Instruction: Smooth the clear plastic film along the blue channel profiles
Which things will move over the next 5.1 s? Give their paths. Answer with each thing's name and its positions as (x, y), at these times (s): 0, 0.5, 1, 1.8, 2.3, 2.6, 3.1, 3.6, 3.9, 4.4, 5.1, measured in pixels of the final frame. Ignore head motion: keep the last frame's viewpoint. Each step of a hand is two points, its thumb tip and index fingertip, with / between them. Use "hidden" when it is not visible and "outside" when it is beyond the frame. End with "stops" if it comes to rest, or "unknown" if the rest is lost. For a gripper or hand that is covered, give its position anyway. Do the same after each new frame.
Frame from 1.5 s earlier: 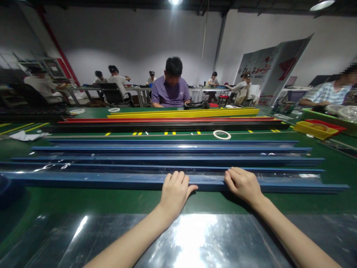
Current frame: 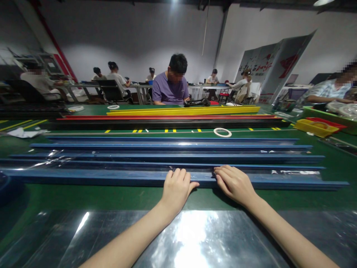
left hand: (197, 183)/(188, 182) (197, 183)/(188, 182) (198, 183)/(189, 181) (172, 182)/(164, 178) (171, 181)/(161, 181) (170, 181)/(161, 181) (170, 183)/(165, 175) (172, 184)/(167, 177) (171, 183)/(166, 179) stops
right hand: (218, 176)/(214, 175) (214, 181)/(211, 176) (214, 179)/(211, 177) (200, 171)/(204, 176) (202, 169)/(205, 179) (201, 169)/(204, 177) (209, 168)/(213, 178) (222, 169)/(228, 180) (232, 169)/(230, 174) (243, 167)/(236, 171) (215, 180)/(212, 173)

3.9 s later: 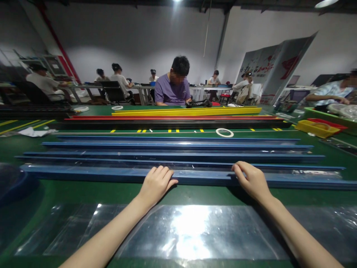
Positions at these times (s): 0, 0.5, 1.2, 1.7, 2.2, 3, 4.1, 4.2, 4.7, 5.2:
right hand: (235, 167)/(233, 172) (245, 165)/(239, 170) (219, 178)/(215, 171) (217, 180)/(213, 171) (217, 178)/(213, 170) (206, 180)/(202, 169) (207, 181)/(203, 173) (207, 181)/(203, 173) (207, 181)/(204, 173) (209, 179)/(208, 173)

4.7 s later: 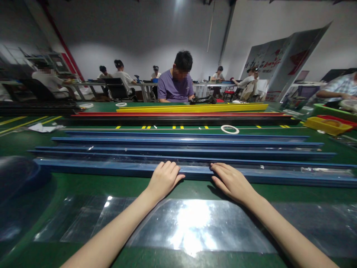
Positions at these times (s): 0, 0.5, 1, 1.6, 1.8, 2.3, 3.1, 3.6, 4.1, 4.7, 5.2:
right hand: (213, 177)/(210, 169) (215, 175)/(214, 169) (215, 176)/(213, 169) (213, 172)/(213, 171) (206, 169)/(210, 170) (199, 163)/(203, 169) (201, 161)/(205, 168) (213, 161)/(218, 170) (225, 163)/(229, 171) (224, 165)/(228, 173) (224, 168)/(224, 170)

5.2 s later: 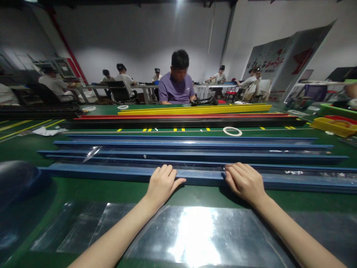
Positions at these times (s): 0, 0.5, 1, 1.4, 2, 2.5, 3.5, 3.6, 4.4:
right hand: (227, 173)/(227, 174) (220, 178)/(218, 175) (220, 179)/(218, 175) (220, 181)/(217, 176) (221, 179)/(217, 177) (221, 180)/(217, 176) (220, 179)/(216, 174) (220, 179)/(216, 174) (219, 175)/(221, 178)

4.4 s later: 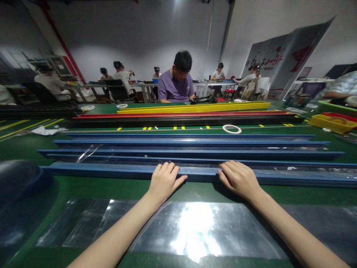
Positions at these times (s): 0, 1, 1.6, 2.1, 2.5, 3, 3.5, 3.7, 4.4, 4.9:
right hand: (219, 171)/(221, 174) (208, 164)/(212, 170) (227, 165)/(232, 173) (233, 162)/(238, 174) (237, 160)/(233, 166) (230, 169)/(230, 173) (231, 169)/(228, 171) (229, 169)/(228, 171) (232, 167)/(232, 172) (209, 170)/(212, 173)

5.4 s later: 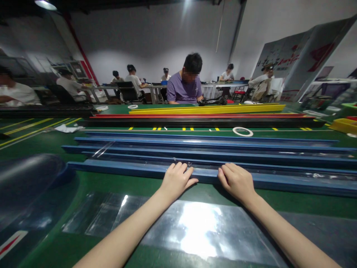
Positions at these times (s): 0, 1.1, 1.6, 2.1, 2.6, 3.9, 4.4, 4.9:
left hand: (197, 181)/(192, 170) (197, 180)/(188, 171) (197, 180)/(184, 172) (196, 180)/(182, 175) (196, 179)/(184, 176) (195, 178)/(184, 177) unknown
right hand: (220, 170)/(224, 178) (218, 168)/(222, 176) (219, 168)/(222, 176) (218, 168)/(222, 176) (232, 169)/(237, 178) (235, 168)/(239, 177) stops

